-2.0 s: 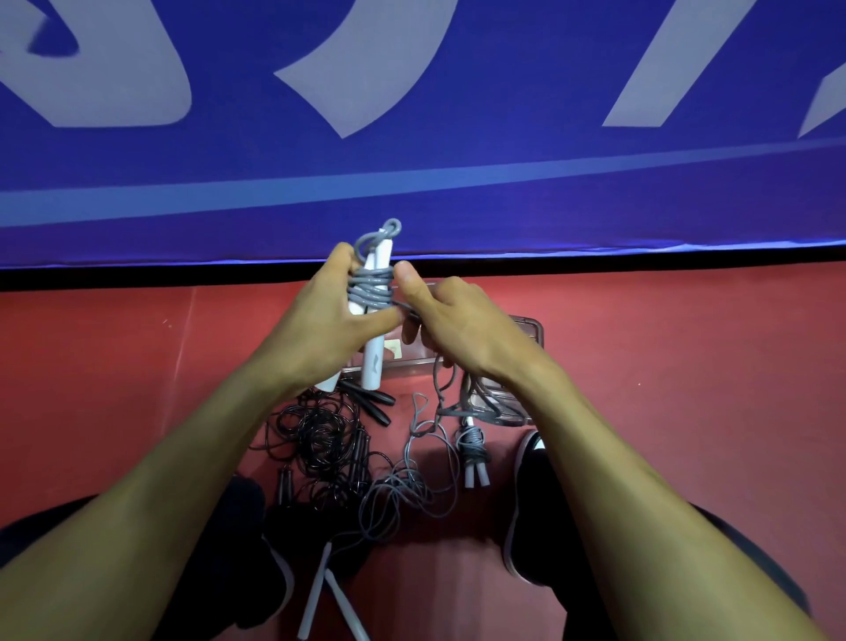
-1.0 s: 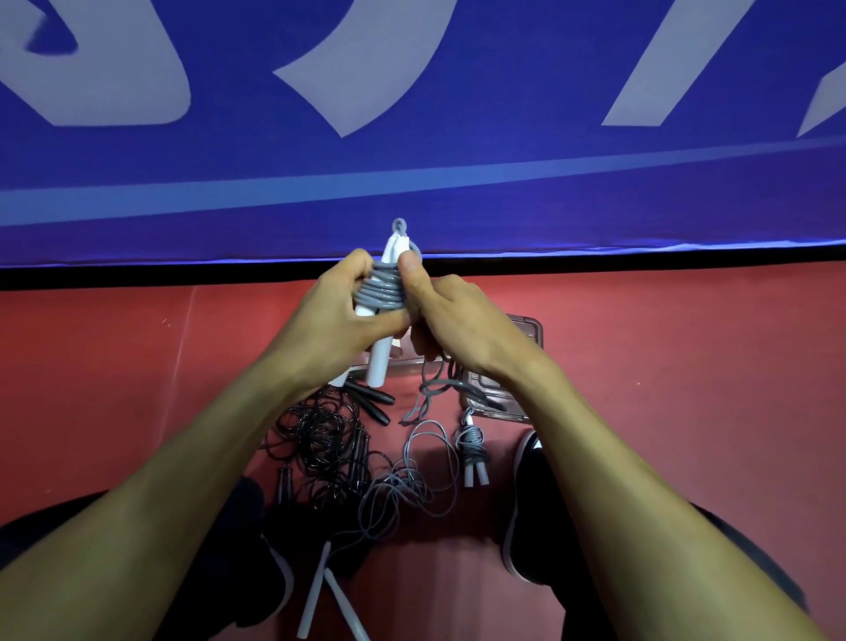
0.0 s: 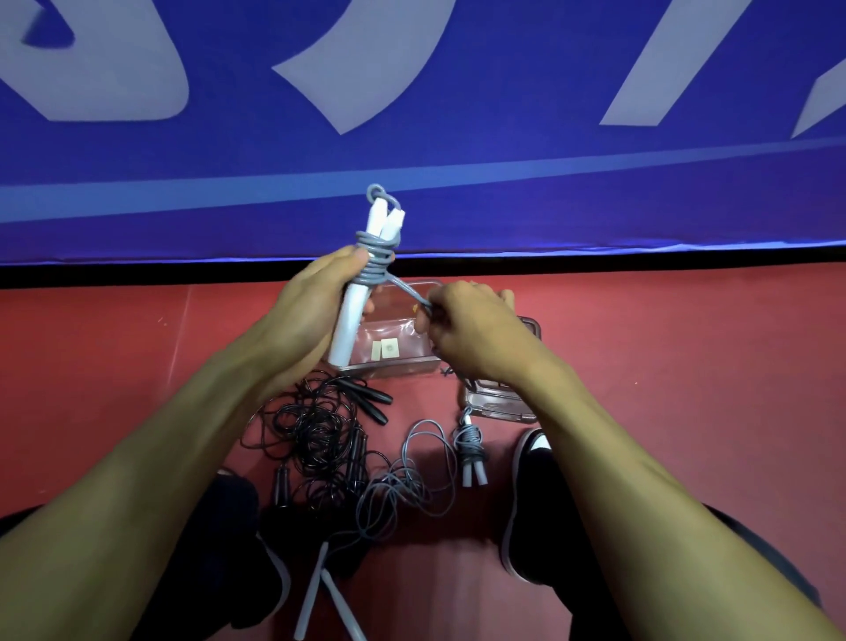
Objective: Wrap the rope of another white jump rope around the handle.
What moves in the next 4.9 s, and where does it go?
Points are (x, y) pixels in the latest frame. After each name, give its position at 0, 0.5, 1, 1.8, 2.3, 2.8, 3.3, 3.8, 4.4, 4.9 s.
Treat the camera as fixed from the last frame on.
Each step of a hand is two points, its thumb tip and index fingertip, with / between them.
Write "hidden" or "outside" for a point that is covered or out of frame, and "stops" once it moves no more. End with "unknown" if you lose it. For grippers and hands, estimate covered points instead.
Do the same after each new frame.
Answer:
white-handled jump rope with gray cord: (366, 275) (364, 293) (363, 282) (368, 307) (329, 271) (346, 314) (338, 293) (351, 298) (341, 299) (328, 289)
left hand: (375, 246)/(396, 266) (410, 306)/(386, 268) (404, 296)/(397, 253) (411, 334)/(371, 286) (378, 292)/(345, 265) (378, 333)/(379, 300) (376, 307)/(350, 276) (350, 268)/(387, 286) (382, 283)/(369, 282) (357, 265)/(353, 271)
right hand: (439, 319)/(430, 331) (382, 330)/(410, 340) (402, 337)/(396, 332) (419, 342)/(396, 349) (425, 340)/(418, 350) (378, 387)/(398, 382) (365, 320)/(369, 354) (331, 327)/(377, 360) (332, 328)/(346, 356) (304, 338)/(364, 368)

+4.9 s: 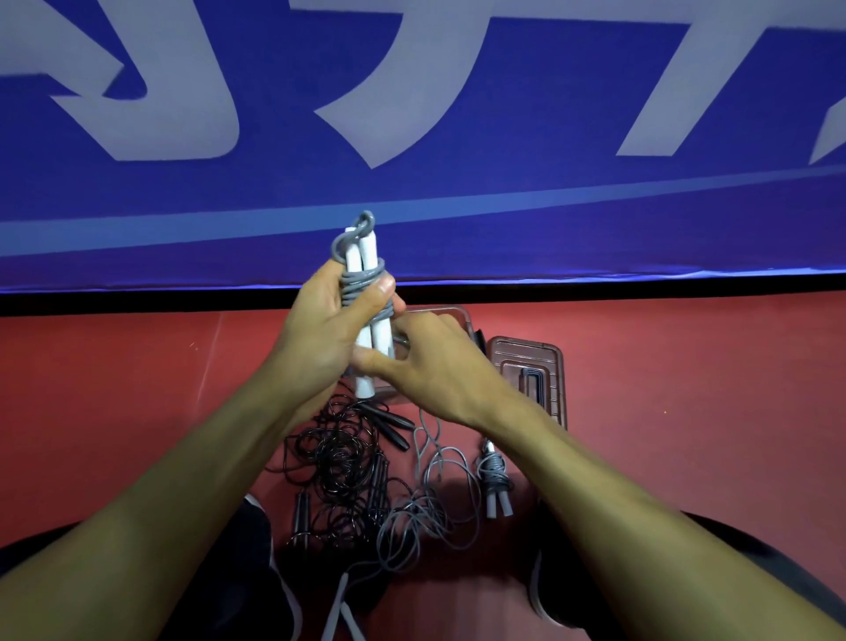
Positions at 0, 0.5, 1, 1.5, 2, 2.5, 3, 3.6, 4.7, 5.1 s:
white-handled jump rope with gray cord: (366, 301) (380, 317) (358, 306) (363, 312) (365, 306) (362, 298) (369, 304) (372, 298) (373, 298) (356, 287)
left hand: (394, 278)/(389, 285) (384, 276)/(409, 293) (374, 252)/(386, 272) (405, 295)/(377, 286) (363, 266)/(398, 276) (365, 245)/(393, 273) (399, 289)/(389, 264) (372, 275)/(395, 270) (393, 315)/(391, 300) (392, 306)/(365, 283)
right hand: (343, 347)/(398, 378) (346, 356)/(375, 377) (349, 347)/(392, 372) (331, 373)/(390, 391) (341, 360)/(361, 380) (351, 336)/(359, 371) (329, 360)/(375, 388) (342, 343)/(377, 382) (370, 369)/(420, 382) (375, 346)/(385, 375)

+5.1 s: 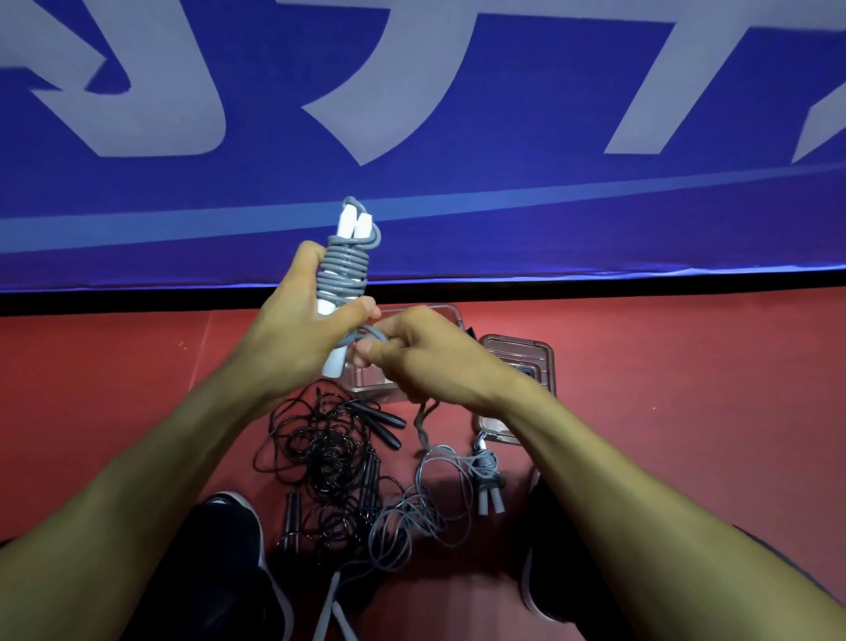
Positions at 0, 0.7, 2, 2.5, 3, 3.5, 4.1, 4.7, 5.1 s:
white-handled jump rope with gray cord: (342, 283) (381, 302) (353, 289) (362, 289) (347, 294) (364, 295) (351, 303) (342, 299) (367, 317)
left hand: (379, 302)/(351, 279) (405, 316)/(395, 304) (379, 299)/(369, 286) (359, 276)/(380, 287) (372, 314)/(354, 290) (384, 303)/(387, 294) (378, 285)/(373, 290) (388, 305)/(349, 282) (378, 296)/(395, 292)
right hand: (363, 343)/(373, 371) (387, 332)/(400, 370) (373, 317)/(412, 364) (378, 327)/(385, 359) (371, 332)/(398, 359) (369, 340)/(403, 363) (364, 331)/(400, 362) (377, 324)/(401, 357) (379, 306)/(403, 353)

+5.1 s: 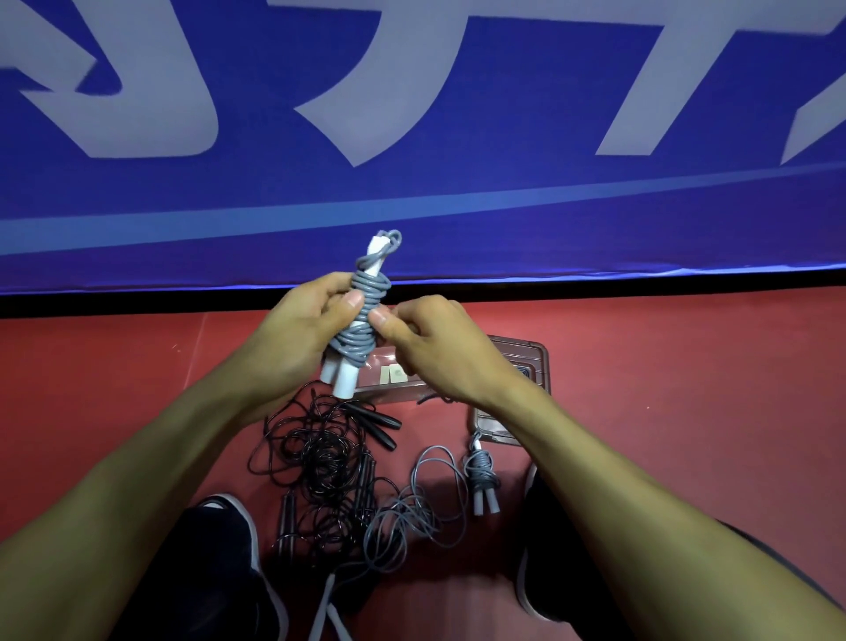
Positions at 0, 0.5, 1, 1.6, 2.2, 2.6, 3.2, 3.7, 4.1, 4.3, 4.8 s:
white-handled jump rope with gray cord: (358, 317) (331, 304) (348, 323) (357, 331) (348, 325) (354, 324) (359, 331) (346, 321) (355, 322) (370, 334) (466, 411)
left hand: (369, 296)/(386, 292) (374, 300)/(348, 284) (372, 306)/(377, 294) (375, 303)/(389, 303) (364, 271)/(375, 290) (376, 301)/(384, 293) (370, 290)/(384, 292) (400, 319)/(373, 294) (369, 287)/(383, 288) (391, 306)/(372, 307) (454, 393)/(460, 397)
right hand: (370, 306)/(395, 353) (364, 327)/(384, 352) (365, 323)/(408, 357) (366, 320)/(406, 353) (356, 320)/(393, 354) (378, 304)/(404, 346) (372, 325)/(397, 359) (385, 324)/(373, 323) (368, 331)/(363, 289) (356, 343)/(363, 307) (462, 413)/(464, 402)

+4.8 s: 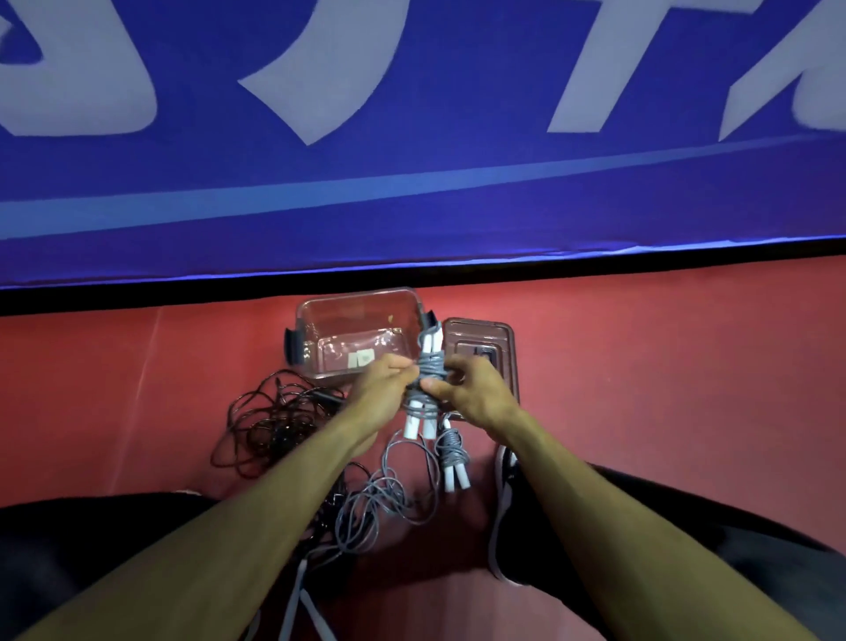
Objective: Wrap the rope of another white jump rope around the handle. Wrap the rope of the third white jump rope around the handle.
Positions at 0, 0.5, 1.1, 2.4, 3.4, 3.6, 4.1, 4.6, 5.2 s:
white-handled jump rope with gray cord: (427, 383) (465, 439) (484, 445) (469, 450) stops
white-handled jump rope with gray cord: (357, 526) (357, 526) (357, 526) (335, 568) (356, 543) (360, 475) (358, 383) (325, 333) (339, 345)
left hand: (415, 367)/(421, 371) (448, 450)/(461, 435) (474, 468)/(482, 447) (303, 555)/(311, 561) (328, 509)/(330, 511) (334, 450)/(328, 439) (343, 367)/(350, 331) (341, 265)/(352, 258) (361, 285)/(368, 299)
right hand: (425, 387)/(426, 377) (463, 440)/(470, 438) (490, 448)/(491, 448) (352, 555)/(354, 574) (338, 532)/(338, 526) (346, 453)/(344, 440) (360, 353)/(356, 320) (341, 261)/(347, 251) (348, 275)/(363, 262)

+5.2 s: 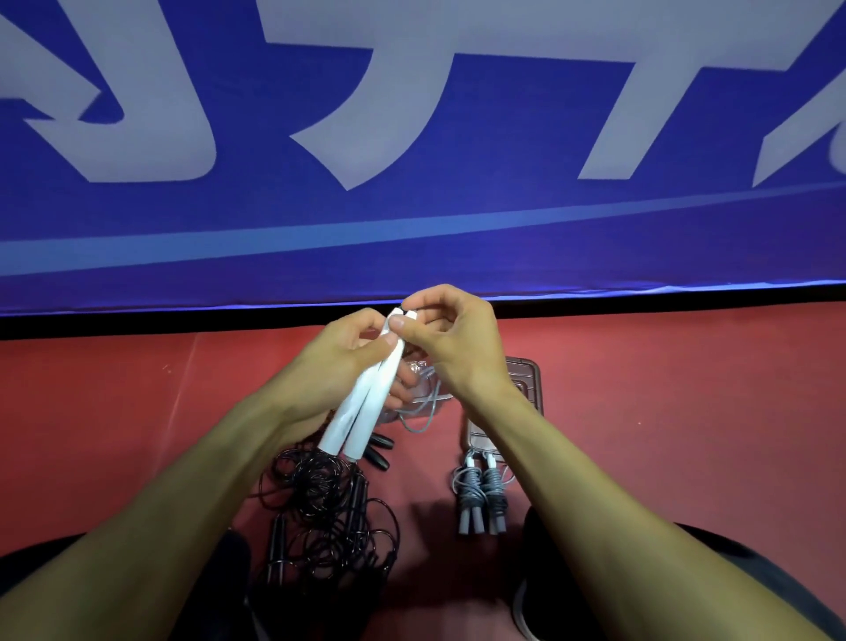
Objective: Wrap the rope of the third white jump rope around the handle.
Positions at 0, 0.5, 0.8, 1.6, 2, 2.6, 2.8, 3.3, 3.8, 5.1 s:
white-handled jump rope with gray cord: (370, 383) (362, 372) (361, 377) (376, 363) (364, 371) (380, 355) (353, 365) (366, 375) (389, 353) (395, 349)
left hand: (401, 333)/(406, 347) (407, 335)/(422, 349) (381, 327)/(415, 355) (419, 341)/(414, 351) (383, 306)/(389, 326) (414, 337)/(375, 358) (405, 338)/(377, 352) (392, 306)/(412, 328) (421, 341)/(388, 348) (400, 343)/(380, 353)
right hand: (388, 322)/(403, 311) (421, 289)/(419, 331) (418, 295)/(421, 332) (402, 302)/(406, 332) (413, 299)/(407, 324) (396, 303)/(400, 331) (387, 305)/(397, 335) (416, 284)/(432, 321) (397, 299)/(414, 326) (369, 323)/(397, 353)

